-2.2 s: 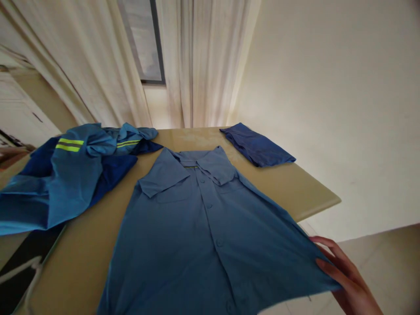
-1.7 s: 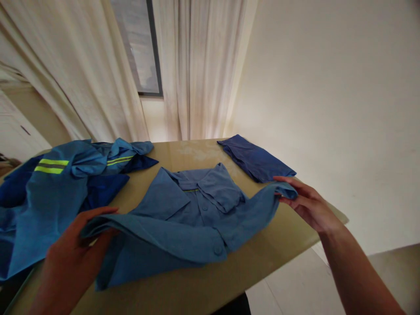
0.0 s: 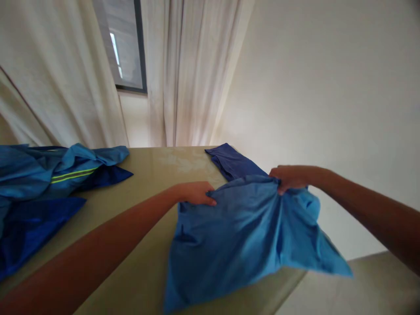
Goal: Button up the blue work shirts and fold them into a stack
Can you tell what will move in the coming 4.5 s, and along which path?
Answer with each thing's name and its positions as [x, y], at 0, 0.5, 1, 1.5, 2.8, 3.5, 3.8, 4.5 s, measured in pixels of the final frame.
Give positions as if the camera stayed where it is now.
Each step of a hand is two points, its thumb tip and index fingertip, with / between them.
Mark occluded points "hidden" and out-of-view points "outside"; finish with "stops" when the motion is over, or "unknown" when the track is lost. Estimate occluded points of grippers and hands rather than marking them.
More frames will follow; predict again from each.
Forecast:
plain blue work shirt: [243, 234] [240, 165] [238, 167] [242, 173] stops
blue work shirt with yellow stripes: [39, 173] [39, 173] [39, 173] [39, 173] hidden [183, 242] [135, 188] [179, 221]
left hand: [217, 204]/[215, 205] [215, 197]/[215, 195] [183, 206]/[184, 195] [116, 199]/[116, 186] [83, 227]/[85, 210] [118, 252]/[153, 228] [22, 130]/[71, 129] [132, 256]/[143, 211]
right hand: [280, 188]/[272, 184] [218, 165]/[224, 156] [214, 170]/[219, 161] [191, 215]/[187, 199] unknown

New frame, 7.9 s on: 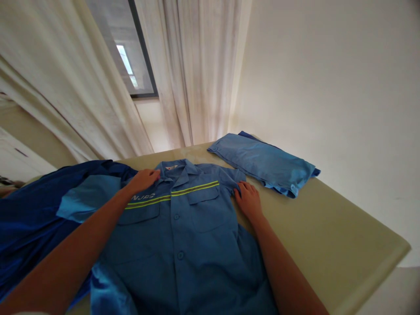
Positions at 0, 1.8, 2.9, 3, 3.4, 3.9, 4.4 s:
blue work shirt with yellow stripes: [176, 241] [181, 255] [186, 259] [190, 259] [187, 255] stops
right hand: [237, 189]/[236, 184] [240, 188]/[245, 180] [181, 217]/[182, 215] [184, 213]/[183, 215] [181, 211]/[180, 213] [186, 212]/[185, 210] [185, 212]/[185, 211]

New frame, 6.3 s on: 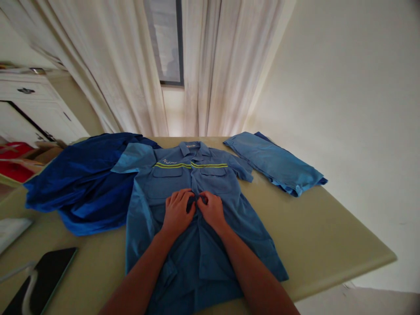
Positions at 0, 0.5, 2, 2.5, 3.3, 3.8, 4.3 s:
right hand: [200, 198]/[198, 196] [198, 197]/[197, 195] [200, 198]/[198, 197] [199, 199]/[198, 199] [200, 199]/[201, 203] [202, 196]/[202, 200] [192, 209]/[201, 209]

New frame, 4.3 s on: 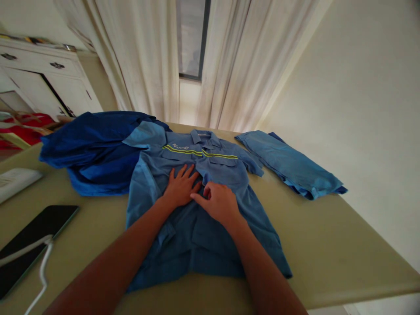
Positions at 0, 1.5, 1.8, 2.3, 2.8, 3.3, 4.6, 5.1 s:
left hand: [199, 183]/[201, 174] [198, 196]/[196, 199] [198, 199]/[197, 201] [198, 195]/[198, 194] [198, 195]/[198, 195] [195, 195]/[201, 197] [143, 262]/[155, 237] [196, 226]/[198, 205]
right hand: [197, 191]/[207, 194] [204, 194]/[204, 197] [205, 196]/[206, 199] [207, 193]/[208, 196] [206, 194]/[206, 196] [206, 190]/[205, 192] [210, 255]/[214, 253] [200, 208]/[205, 205]

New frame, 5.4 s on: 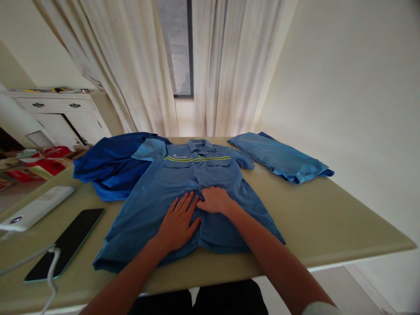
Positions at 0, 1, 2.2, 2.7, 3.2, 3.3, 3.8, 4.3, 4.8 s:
left hand: [199, 218]/[200, 199] [199, 211]/[198, 213] [198, 206]/[200, 207] [197, 206]/[200, 208] [199, 202]/[202, 204] [200, 202]/[202, 204] [199, 201]/[201, 202] [197, 201]/[198, 201] [196, 200]/[196, 199]
right hand: [199, 201]/[203, 198] [210, 201]/[204, 197] [206, 205]/[201, 195] [206, 205]/[200, 199] [203, 200]/[204, 194] [203, 200]/[203, 194] [204, 200]/[202, 194] [201, 198]/[201, 194] [201, 199]/[198, 196]

